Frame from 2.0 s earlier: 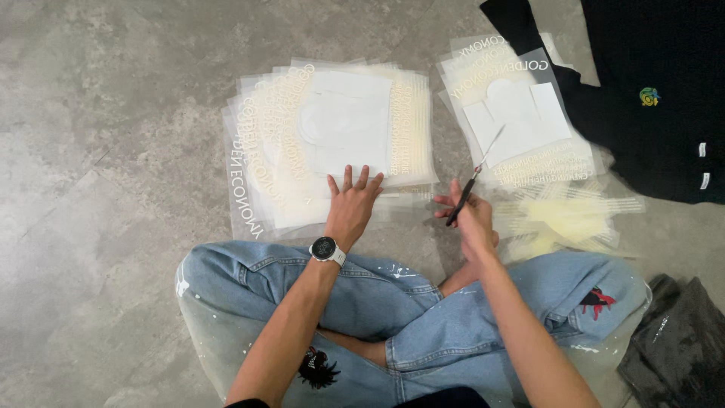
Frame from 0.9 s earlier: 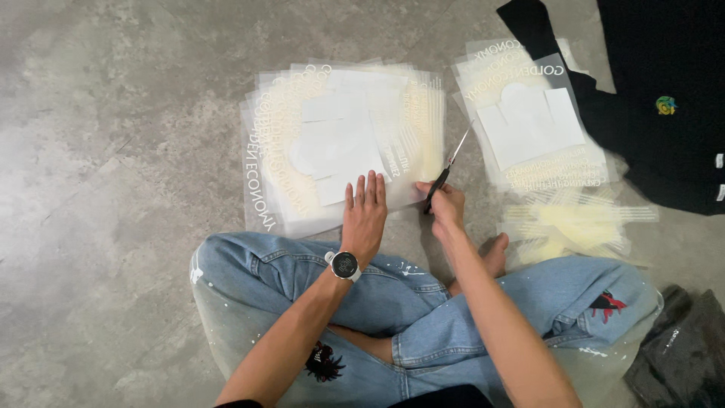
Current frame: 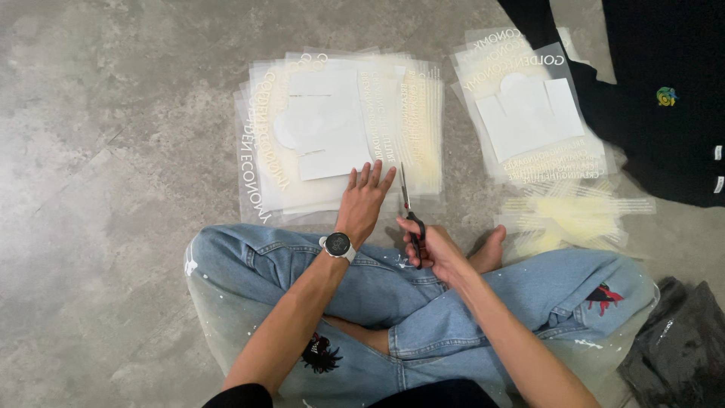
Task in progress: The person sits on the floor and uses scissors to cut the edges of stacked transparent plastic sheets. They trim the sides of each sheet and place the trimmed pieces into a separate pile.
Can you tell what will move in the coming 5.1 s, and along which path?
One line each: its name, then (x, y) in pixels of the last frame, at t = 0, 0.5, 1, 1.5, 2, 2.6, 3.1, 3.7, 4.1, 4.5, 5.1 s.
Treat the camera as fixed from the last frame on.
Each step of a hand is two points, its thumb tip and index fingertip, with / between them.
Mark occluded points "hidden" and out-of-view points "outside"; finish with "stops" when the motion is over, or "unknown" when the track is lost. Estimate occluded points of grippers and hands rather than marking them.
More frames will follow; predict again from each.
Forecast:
black and red scissors: (409, 212) (404, 210) (408, 203) (407, 198) (407, 188) (408, 179) (409, 170) (411, 162) (413, 150) (415, 140) (418, 124)
clear printed transfer sheet: (325, 122) (323, 122) (355, 123) (336, 130) (327, 132) (331, 133) (335, 133) (341, 136) (344, 136) (349, 137) (351, 137)
left hand: (373, 194)/(393, 168) (373, 196)/(393, 175) (376, 199)/(398, 177) (380, 195)/(400, 179) (380, 198)/(402, 181) (379, 203)/(405, 185) (381, 205)/(408, 186) (386, 206)/(412, 189) (387, 206)/(414, 189) (390, 210)/(419, 192) (394, 211)/(421, 193)
right hand: (397, 219)/(403, 239) (395, 218)/(402, 240) (396, 206)/(404, 229) (398, 203)/(406, 227) (398, 194)/(404, 217) (400, 179)/(405, 204) (399, 168)/(406, 196) (400, 161)/(413, 186) (400, 148)/(415, 175) (402, 138)/(414, 167) (404, 122)/(415, 150)

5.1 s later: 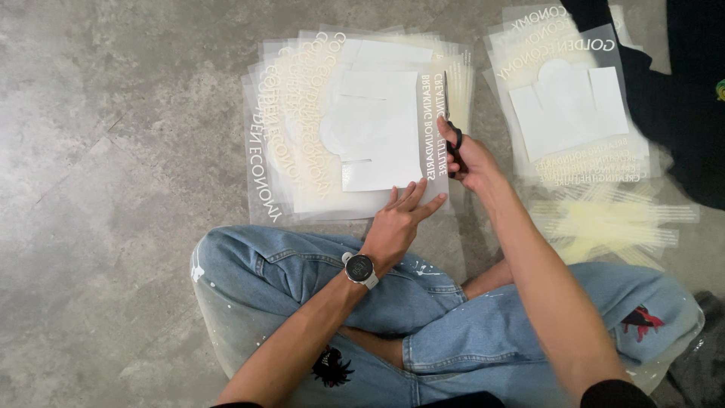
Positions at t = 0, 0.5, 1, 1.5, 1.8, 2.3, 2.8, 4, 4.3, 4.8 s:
black and red scissors: (447, 118) (472, 72) (475, 147) (569, 154) (633, 220) (558, 208) (641, 117) (460, 150) (468, 204) (434, 219)
clear printed transfer sheet: (372, 130) (380, 128) (385, 126) (388, 134) (388, 138) (419, 152) (539, 96) (600, 126) stops
clear printed transfer sheet: hidden hidden hidden hidden hidden hidden (381, 120) (352, 124) stops
clear plastic offcut strip: hidden (462, 153) (455, 161) (531, 193) (604, 218) hidden hidden hidden hidden hidden
left hand: (415, 213)/(446, 195) (414, 216)/(448, 200) (423, 194)/(423, 172) (416, 187)/(422, 170) (424, 191)/(437, 173) (442, 213)/(463, 199) (418, 199)/(417, 150) (401, 193)/(402, 162) (388, 192)/(413, 162) (390, 195)/(416, 166)
right hand: (432, 115)/(442, 146) (460, 64)/(461, 102) (454, 164)/(487, 158) (549, 159)/(564, 163) (591, 203)/(604, 234) (533, 182)/(517, 195) (576, 135)/(592, 141) (427, 169)/(440, 172) (457, 199)/(449, 226) (428, 227)/(427, 251)

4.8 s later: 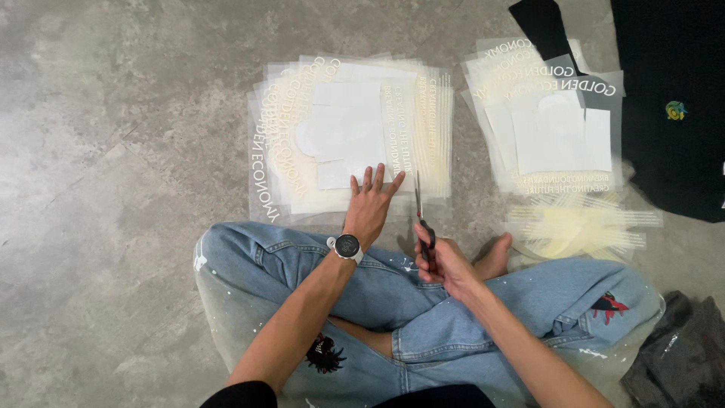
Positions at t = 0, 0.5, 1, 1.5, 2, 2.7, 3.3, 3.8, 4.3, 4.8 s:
black and red scissors: (420, 219) (418, 216) (419, 200) (421, 192) (422, 180) (419, 172) (422, 158) (423, 142) (428, 119) (476, 130)
clear printed transfer sheet: (344, 134) (344, 136) (346, 136) (346, 138) (349, 138) (348, 140) (352, 142) (355, 143) (364, 143) (361, 141)
clear plastic offcut strip: hidden hidden hidden hidden hidden hidden hidden hidden (440, 193) (447, 160)
left hand: (380, 200)/(403, 173) (383, 203)/(406, 176) (381, 205)/(407, 178) (379, 206)/(408, 178) (380, 208)/(410, 179) (381, 208)/(410, 179) (383, 210)/(414, 182) (387, 212)/(418, 184) (391, 214)/(422, 188) (398, 198)/(404, 171)
right hand: (414, 225)/(414, 249) (412, 222)/(413, 244) (413, 206)/(416, 228) (415, 193)/(417, 217) (418, 181)/(418, 205) (414, 176)/(416, 196) (416, 154)/(418, 179) (416, 138)/(418, 168) (423, 114)/(424, 144) (439, 152)/(466, 152)

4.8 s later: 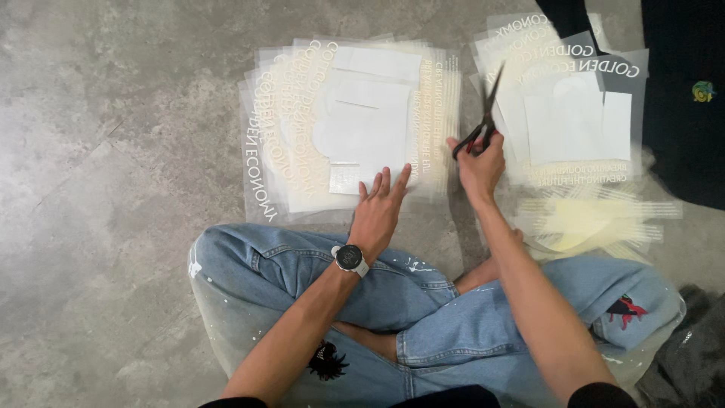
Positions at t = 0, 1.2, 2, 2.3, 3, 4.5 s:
black and red scissors: (487, 118) (514, 144) (625, 182) (484, 171) (442, 228) (426, 205)
clear printed transfer sheet: (362, 135) (404, 150) (566, 124) stops
clear printed transfer sheet: hidden hidden (372, 105) (366, 115) (343, 111) (348, 112)
left hand: (403, 194)/(409, 165) (426, 204)/(456, 192) (399, 181)/(398, 161) (386, 183)/(385, 173) (385, 194)/(408, 164) (389, 197)/(414, 169)
right hand: (447, 142)/(476, 142) (464, 154)/(479, 167) (588, 165)/(598, 185) (454, 169)/(458, 185) (423, 239)/(431, 256) (415, 210)/(421, 234)

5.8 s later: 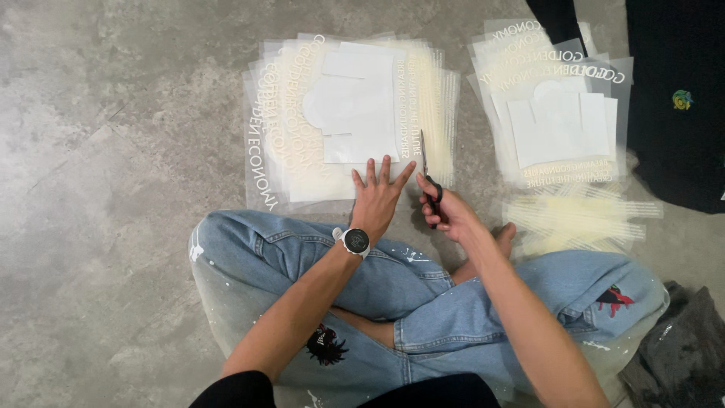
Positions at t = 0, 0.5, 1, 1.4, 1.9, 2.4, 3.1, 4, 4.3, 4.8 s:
black and red scissors: (425, 172) (425, 164) (425, 153) (424, 144) (424, 131) (426, 118) (432, 96) (442, 118) (457, 123) (471, 124)
clear printed transfer sheet: (352, 107) (352, 108) (352, 108) (354, 108) (356, 111) (358, 110) (365, 111) stops
clear plastic offcut strip: hidden hidden hidden hidden hidden hidden hidden (435, 149) (445, 149) (457, 145)
left hand: (390, 189)/(414, 160) (387, 190)/(415, 160) (386, 191)/(415, 160) (385, 192)/(415, 160) (386, 195)/(416, 163) (387, 195)/(416, 163) (391, 198)/(420, 167) (389, 182)/(388, 146) stops
right hand: (417, 174)/(421, 200) (416, 164)/(420, 191) (415, 150)/(422, 178) (416, 141)/(422, 169) (413, 129)/(424, 158) (416, 114)/(424, 145) (422, 86)/(428, 119) (429, 136)/(459, 129) (448, 141)/(474, 136) (461, 135)/(479, 134)

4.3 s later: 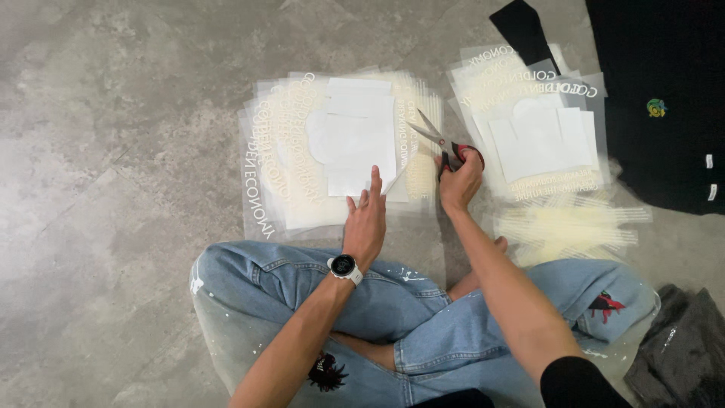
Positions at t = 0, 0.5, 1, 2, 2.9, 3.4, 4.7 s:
black and red scissors: (443, 143) (456, 143) (601, 192) (591, 188) (454, 177) (447, 193) (417, 248)
clear printed transfer sheet: (355, 144) (355, 142) (362, 143) (565, 144) stops
clear printed transfer sheet: hidden hidden hidden (353, 131) (357, 149) (359, 140) (342, 146)
clear plastic offcut strip: (434, 168) (445, 163) (572, 204) hidden hidden hidden hidden
left hand: (381, 204)/(374, 170) (382, 203)/(377, 171) (391, 201)/(413, 177) (384, 197)/(380, 173) (396, 208)/(391, 201) (374, 212)/(403, 180) (377, 212)/(401, 182)
right hand: (436, 160)/(460, 154) (448, 154)/(465, 152) (569, 185)/(593, 207) (557, 184)/(572, 196) (428, 189)/(439, 196) (426, 202)/(432, 216) (405, 259)/(412, 280)

